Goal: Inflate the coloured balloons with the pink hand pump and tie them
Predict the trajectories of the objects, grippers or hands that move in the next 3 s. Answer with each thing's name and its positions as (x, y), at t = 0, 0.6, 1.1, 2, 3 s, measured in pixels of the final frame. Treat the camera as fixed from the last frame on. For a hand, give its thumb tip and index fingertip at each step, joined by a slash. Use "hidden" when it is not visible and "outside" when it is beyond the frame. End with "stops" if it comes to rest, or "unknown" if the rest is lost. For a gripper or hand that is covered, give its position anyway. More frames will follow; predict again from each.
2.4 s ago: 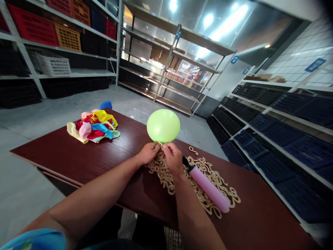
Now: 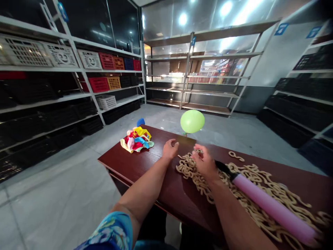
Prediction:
light blue balloon: (142, 142) (146, 145) (183, 153) (196, 148) (170, 143)
pink hand pump: (263, 201) (263, 201) (263, 201) (263, 201) (213, 175)
right hand: (195, 151)/(196, 145) (196, 152)/(195, 146) (187, 157)/(187, 150) (198, 149)/(198, 144) (224, 191)/(225, 176)

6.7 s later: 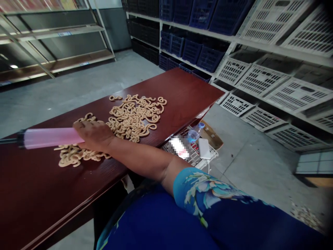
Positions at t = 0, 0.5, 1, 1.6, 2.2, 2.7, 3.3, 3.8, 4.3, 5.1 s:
pink hand pump: (49, 138) (27, 146) (40, 147) (32, 148) (39, 149) (44, 149) (44, 147) (47, 149) stops
right hand: (78, 141)/(76, 127) (74, 143)/(68, 130) (79, 143)/(73, 133) (76, 143)/(68, 133) (77, 144)/(68, 133) (79, 143)/(71, 134) (79, 139)/(74, 131) (80, 141)/(73, 133) (80, 142)/(74, 135) (81, 142)/(74, 136)

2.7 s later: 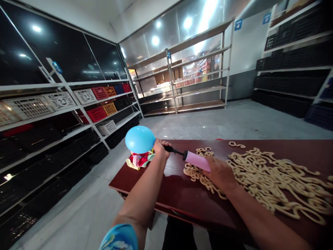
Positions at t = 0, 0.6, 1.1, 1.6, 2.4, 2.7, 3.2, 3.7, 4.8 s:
light blue balloon: (140, 140) (123, 133) (143, 138) (141, 137) (141, 137) (139, 137) (142, 140) (131, 137) (177, 129)
pink hand pump: (195, 160) (194, 158) (194, 160) (195, 160) (195, 161) (194, 160) (195, 161) (195, 159) (240, 165)
left hand: (160, 138)/(160, 143) (144, 131)/(144, 135) (163, 138)/(164, 143) (164, 138)/(164, 144) (162, 138)/(162, 144) (161, 137)/(161, 142) (163, 140)/(164, 146) (155, 135)/(155, 140) (186, 148)/(185, 150)
right hand: (206, 167)/(206, 158) (207, 164)/(207, 157) (206, 166)/(206, 158) (206, 167)/(206, 160) (207, 167)/(206, 161) (207, 165)/(206, 158) (207, 166)/(206, 160) (206, 166)/(206, 159) (195, 154)/(196, 150)

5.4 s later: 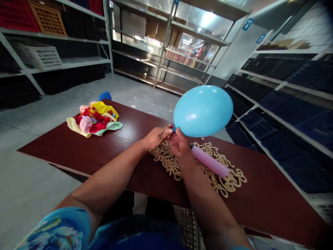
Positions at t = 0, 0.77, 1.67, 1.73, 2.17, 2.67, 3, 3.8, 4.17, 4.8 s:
light blue balloon: (203, 111) (169, 96) (166, 114) (164, 114) (166, 101) (179, 104) (159, 100) (194, 125) (163, 108) (181, 110)
beige S-shaped hook: hidden (170, 139) (163, 136) (162, 136) (165, 135) (162, 136) (158, 132) (158, 127) (160, 127) (164, 132)
left hand: (173, 134)/(170, 138) (158, 118)/(160, 122) unknown
right hand: (177, 127)/(171, 128) (176, 133)/(174, 134) (166, 139)/(162, 136) (166, 139)/(162, 135) (168, 137)/(167, 134) (165, 138)/(163, 136) (170, 130)/(172, 130) (149, 114)/(148, 105) (168, 132)/(168, 136) (167, 133)/(164, 133)

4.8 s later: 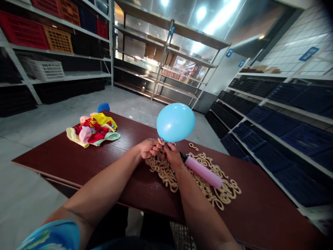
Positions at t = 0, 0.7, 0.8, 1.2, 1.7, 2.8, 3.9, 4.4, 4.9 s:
light blue balloon: (176, 123) (169, 126) (172, 129) (168, 128) (167, 127) (167, 127) (160, 119) hidden hidden
pale mint balloon: (112, 136) (112, 136) (112, 136) (112, 136) (112, 136) (112, 136) (112, 136) (116, 136) (155, 140)
beige S-shaped hook: (161, 142) (161, 143) (161, 144) (161, 145) (166, 145) (166, 148) hidden hidden hidden
left hand: (163, 142)/(162, 144) (161, 140)/(160, 147) (161, 141)/(161, 146) (161, 143)/(160, 149) (167, 143)/(164, 150) (166, 144)/(162, 150) (151, 134)/(149, 129) (115, 136)/(113, 134) (157, 137)/(153, 140)
right hand: (163, 144)/(161, 144) (164, 145)/(162, 146) (164, 144)/(163, 144) (164, 146)/(164, 146) (169, 144)/(169, 144) (171, 143)/(169, 143) (165, 146)/(166, 137) stops

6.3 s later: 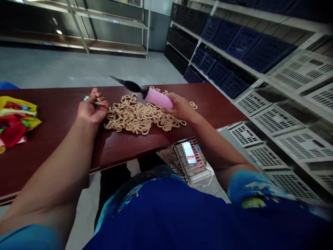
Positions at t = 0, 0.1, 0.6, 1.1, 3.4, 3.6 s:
pale mint balloon: (91, 100) (91, 101) (85, 99) (84, 99) hidden outside
pink hand pump: (154, 97) (149, 103) (141, 111) (140, 111) (119, 96) (122, 99)
right hand: (163, 111)/(164, 98) (160, 115)/(159, 100) (151, 120)/(148, 107) (150, 119)/(148, 108) (133, 108)/(137, 99) (133, 111)/(137, 101)

